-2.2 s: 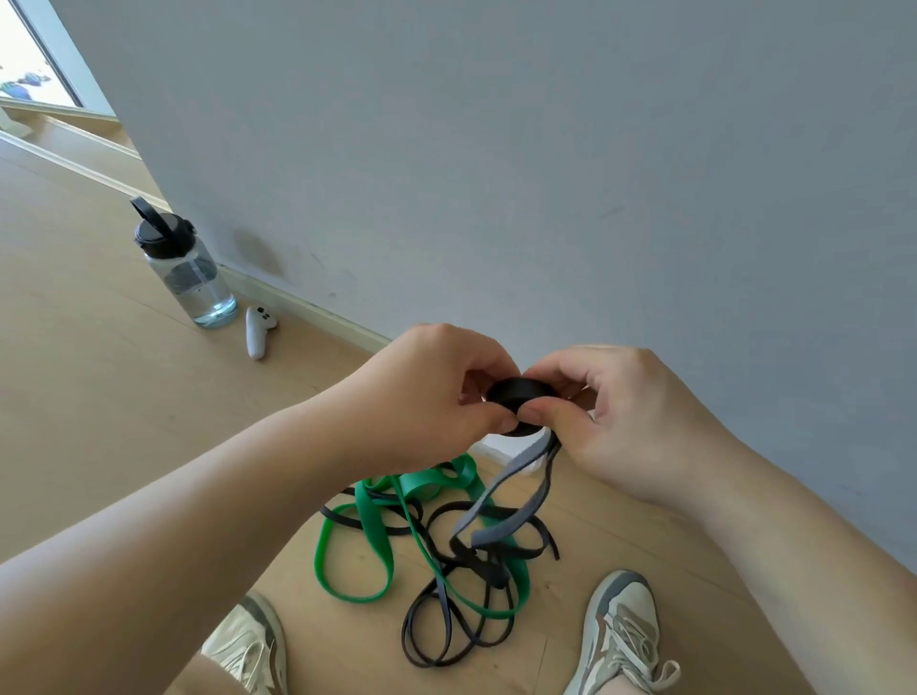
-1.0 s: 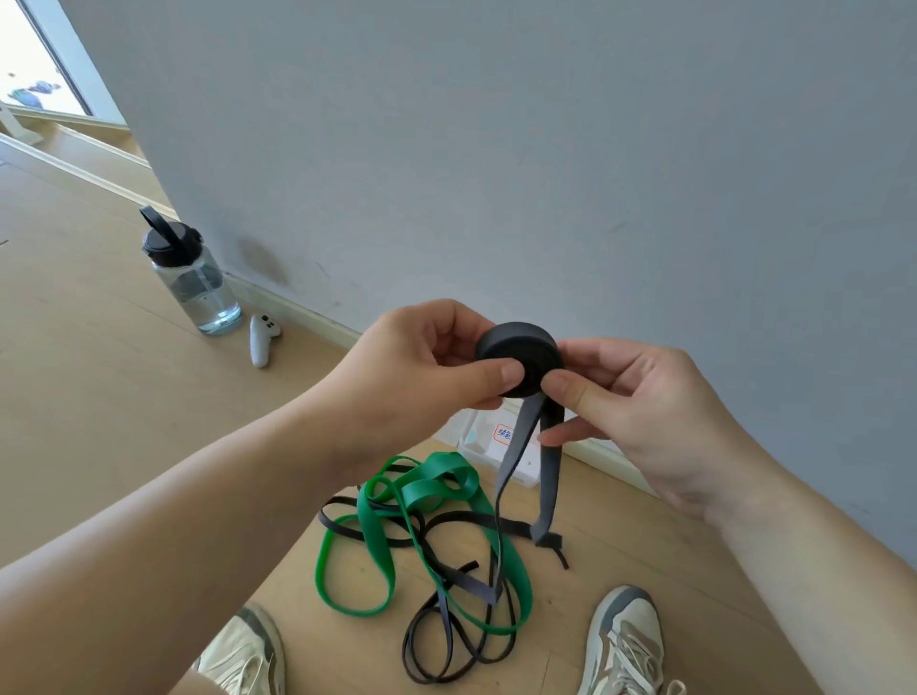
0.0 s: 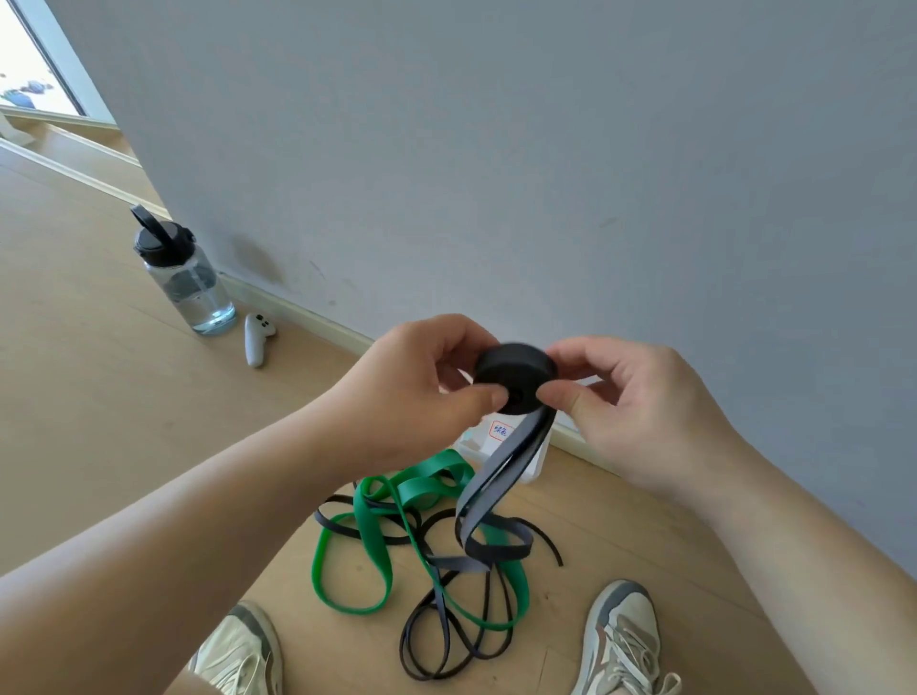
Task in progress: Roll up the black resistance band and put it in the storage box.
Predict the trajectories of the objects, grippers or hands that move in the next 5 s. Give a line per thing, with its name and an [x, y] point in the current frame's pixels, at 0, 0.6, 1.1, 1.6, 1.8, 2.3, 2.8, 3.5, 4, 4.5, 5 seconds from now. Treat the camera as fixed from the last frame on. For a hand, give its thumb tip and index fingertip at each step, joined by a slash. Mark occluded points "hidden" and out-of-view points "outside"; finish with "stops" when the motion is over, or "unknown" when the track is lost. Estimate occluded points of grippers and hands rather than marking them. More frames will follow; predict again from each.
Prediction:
wide black resistance band: [516, 377] [518, 373] [512, 418] [518, 384] [511, 396] [511, 359] [513, 411] [522, 415] [519, 383] [515, 379] [519, 422]
left hand: [494, 391]/[499, 365] [508, 390]/[495, 373] [504, 431]/[520, 406] [510, 404]/[502, 381] [515, 411]/[522, 371] [498, 384]/[490, 355] [501, 417]/[514, 392] [512, 422]/[520, 396] [503, 402]/[498, 371] [498, 379]/[485, 360] [514, 424]/[524, 399]
right hand: [544, 385]/[532, 372] [544, 379]/[535, 354] [521, 421]/[513, 409] [550, 381]/[537, 376] [542, 387]/[521, 379] [546, 368]/[538, 345] [524, 402]/[520, 389] [543, 411]/[519, 394] [557, 389]/[539, 367] [559, 394]/[550, 348] [546, 423]/[521, 411]

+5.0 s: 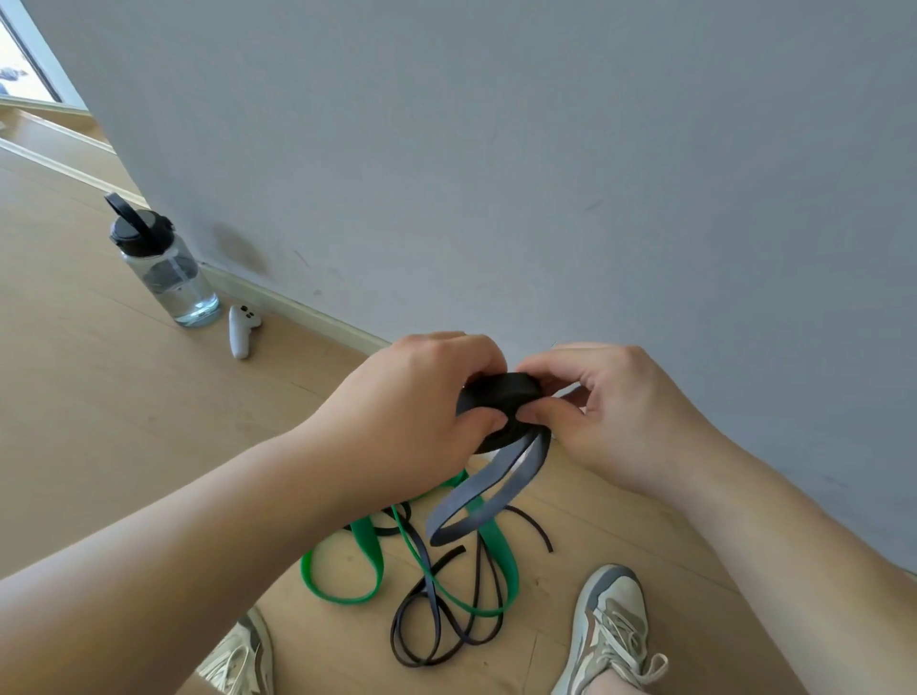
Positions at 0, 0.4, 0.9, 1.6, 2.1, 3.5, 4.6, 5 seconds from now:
wide black resistance band: [502, 408] [492, 373] [489, 404] [489, 395] [494, 378] [491, 400] [501, 403] [489, 383]
left hand: [496, 410]/[507, 384] [475, 382]/[465, 352] [478, 412]/[500, 381] [480, 400]/[491, 377] [470, 386]/[473, 357] [477, 382]/[496, 359] [482, 379]/[479, 378] [463, 361]/[461, 373]
right hand: [529, 409]/[504, 397] [531, 399]/[517, 366] [513, 413]/[492, 394] [524, 396]/[498, 390] [538, 390]/[520, 363] [521, 394]/[517, 366] [536, 358]/[546, 360] [503, 392]/[511, 340]

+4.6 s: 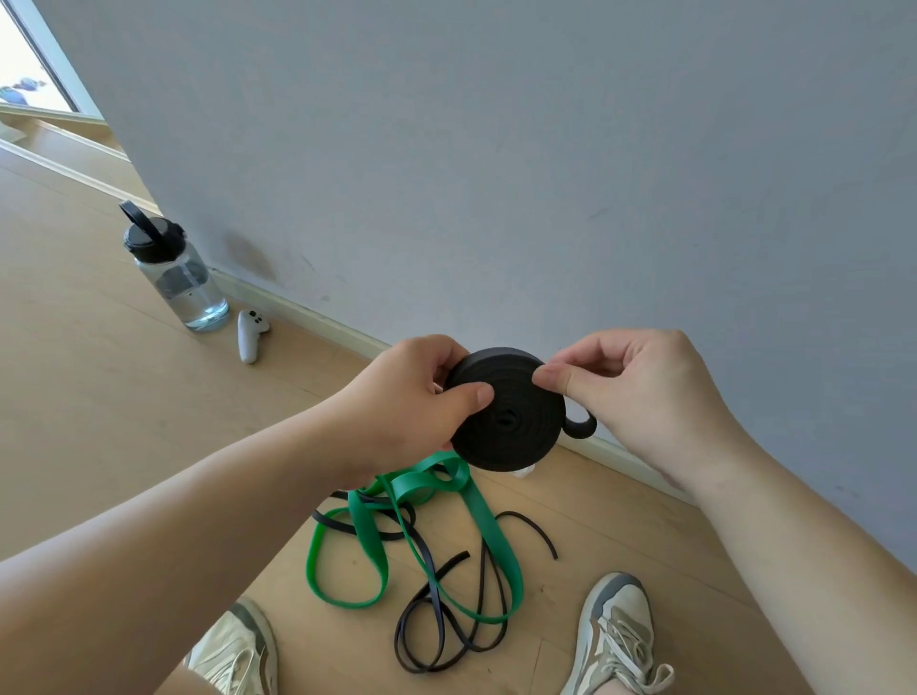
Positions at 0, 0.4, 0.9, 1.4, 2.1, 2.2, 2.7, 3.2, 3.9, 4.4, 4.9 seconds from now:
wide black resistance band: [504, 410] [492, 390] [487, 382] [491, 390] [489, 398] [482, 396] [477, 399] [476, 391] [470, 407] [444, 415] [466, 439]
translucent plastic storage box with label: hidden hidden hidden hidden hidden hidden hidden hidden [420, 389] [420, 389] [434, 402]
left hand: [485, 386]/[482, 385] [467, 368]/[465, 379] [458, 365]/[461, 378] [466, 374]/[466, 382] [463, 377]/[465, 386] [459, 374]/[460, 383] [449, 375]/[454, 378] [444, 373]/[449, 376] [401, 408]/[389, 390] [397, 385]/[373, 378] [420, 413]/[406, 416]
right hand: [539, 366]/[548, 367] [506, 398]/[514, 347] [485, 429]/[523, 348] [483, 447]/[514, 337] [472, 456]/[511, 356] [463, 457]/[499, 359] [525, 371]/[529, 376] [517, 376]/[529, 371] [486, 382]/[492, 378] [460, 401]/[466, 397] [487, 433]/[491, 430]

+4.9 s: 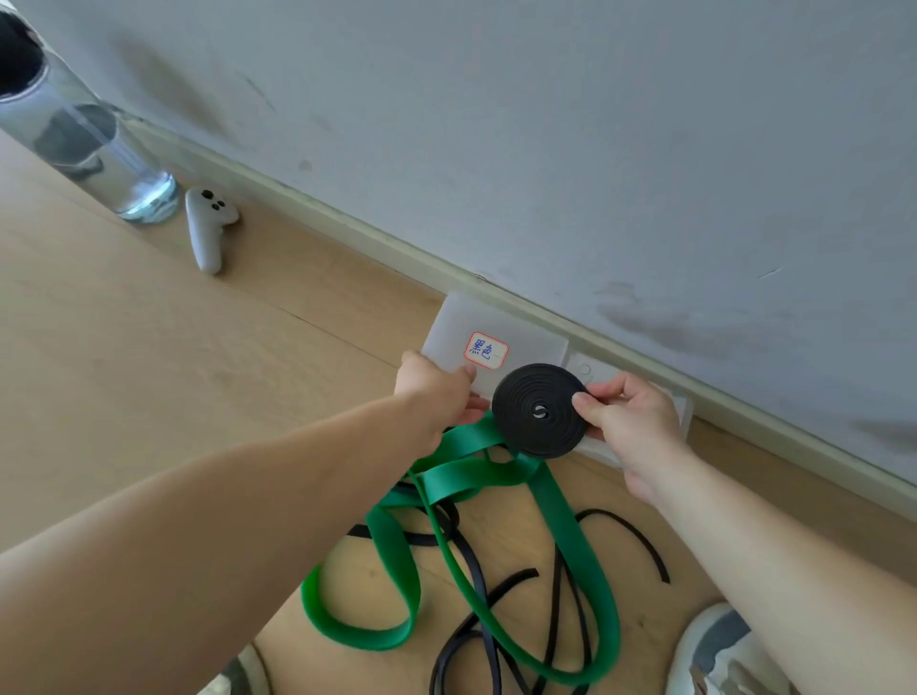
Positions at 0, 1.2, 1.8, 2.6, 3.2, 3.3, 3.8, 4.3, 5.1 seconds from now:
wide black resistance band: [540, 411] [509, 413] [498, 411] [504, 406] [492, 422] [489, 423] [541, 434] [489, 372] [474, 395]
translucent plastic storage box with label: [490, 351] [460, 378] [457, 368] [464, 340] [451, 348] [450, 346] [462, 348] [481, 319] [487, 357]
left hand: [466, 366]/[444, 368] [458, 386]/[422, 374] [441, 377]/[403, 381] [466, 343]/[446, 364] [443, 359]/[422, 386] [444, 363]/[417, 382] [446, 321]/[449, 300] [432, 338]/[446, 320] [415, 388]/[413, 324]
right hand: [575, 402]/[583, 399] [541, 394]/[552, 390] [532, 390]/[539, 389] [519, 373]/[521, 370] [511, 386]/[516, 387] [508, 391]/[514, 389] [562, 391]/[568, 385] [529, 359]/[535, 356] [512, 373]/[510, 367]

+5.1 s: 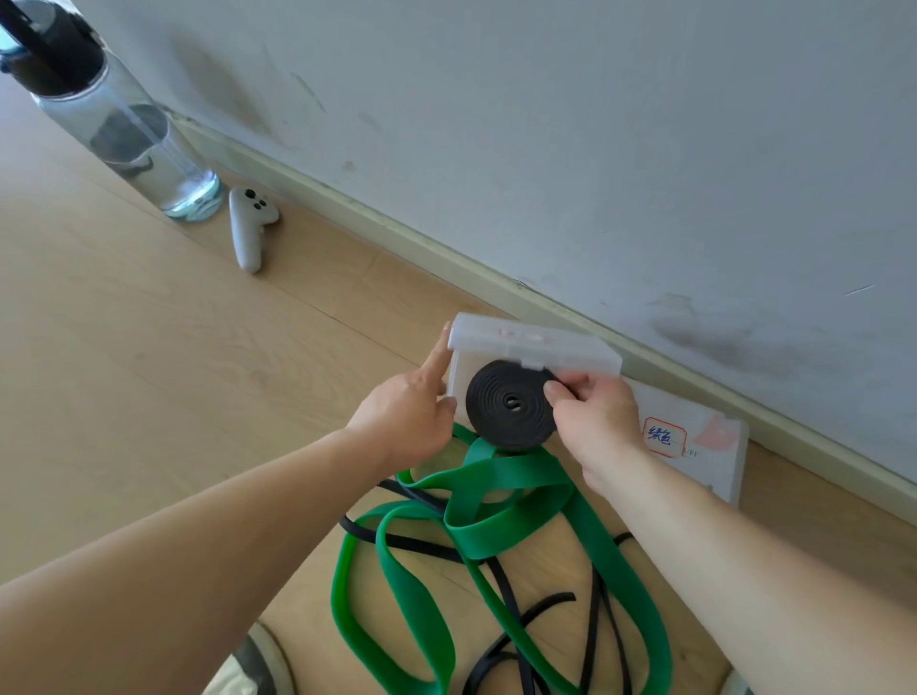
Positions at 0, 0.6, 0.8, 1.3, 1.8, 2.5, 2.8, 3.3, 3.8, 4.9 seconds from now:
wide black resistance band: [512, 404] [500, 429] [506, 398] [518, 399] [519, 402] [524, 424] [521, 427] [529, 431] [527, 434] [522, 436]
translucent plastic storage box with label: [527, 365] [500, 376] [522, 355] [526, 363] [533, 367] [549, 390] stops
left hand: [451, 394]/[452, 328] [448, 351]/[410, 349] [477, 352]/[456, 381] [492, 410]/[473, 318] [502, 436]/[498, 351] [544, 411]/[539, 369] [523, 475]/[536, 381] [516, 418]/[536, 384] [531, 397]/[540, 390] [515, 434]/[543, 390]
right hand: [551, 382]/[550, 376] [537, 408]/[541, 410] [543, 378]/[543, 374] [547, 371]/[547, 369] [545, 375]/[543, 371] [554, 394]/[536, 381] [559, 422]/[543, 389] [573, 441]/[538, 404] [571, 434]/[529, 406] [533, 406]/[542, 417]

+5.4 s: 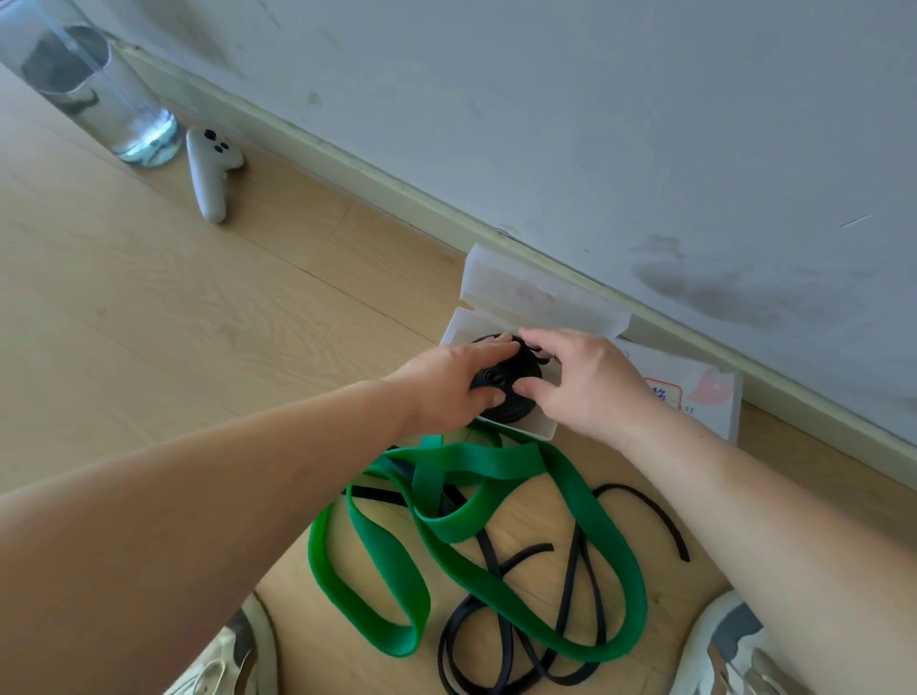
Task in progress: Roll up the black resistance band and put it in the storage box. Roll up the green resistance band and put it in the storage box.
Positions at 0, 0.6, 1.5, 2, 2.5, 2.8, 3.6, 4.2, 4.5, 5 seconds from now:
wide black resistance band: [507, 381] [511, 376] [513, 376] [503, 369] [505, 369] [505, 372] [496, 324] stops
translucent plastic storage box with label: [526, 337] [526, 337] [526, 337] [526, 337] [526, 337] [526, 337] [511, 296] stops
green resistance band: [468, 520] [468, 520] [468, 520] [468, 520] [468, 520] [468, 520] [468, 520] [472, 503] [476, 497] [464, 547]
plastic storage box with pink heart: [679, 391] [679, 391] [679, 391] [679, 391] [679, 391] [679, 391] [679, 391] [686, 397] [701, 395] [701, 395]
left hand: [497, 392]/[516, 333] [506, 398]/[525, 331] [508, 380]/[523, 337] [493, 401]/[495, 399] [501, 408]/[501, 407] [494, 392]/[496, 375] [462, 348]/[456, 265] [474, 431]/[461, 371] [482, 428]/[478, 406] [515, 414]/[504, 418]
right hand: [520, 384]/[517, 332] [529, 394]/[529, 333] [521, 383]/[536, 307] [504, 419]/[499, 412] [504, 399]/[498, 411] [515, 378]/[513, 401] [518, 387]/[555, 301] [626, 418]/[592, 332] [548, 383]/[545, 340] [504, 383]/[514, 421]

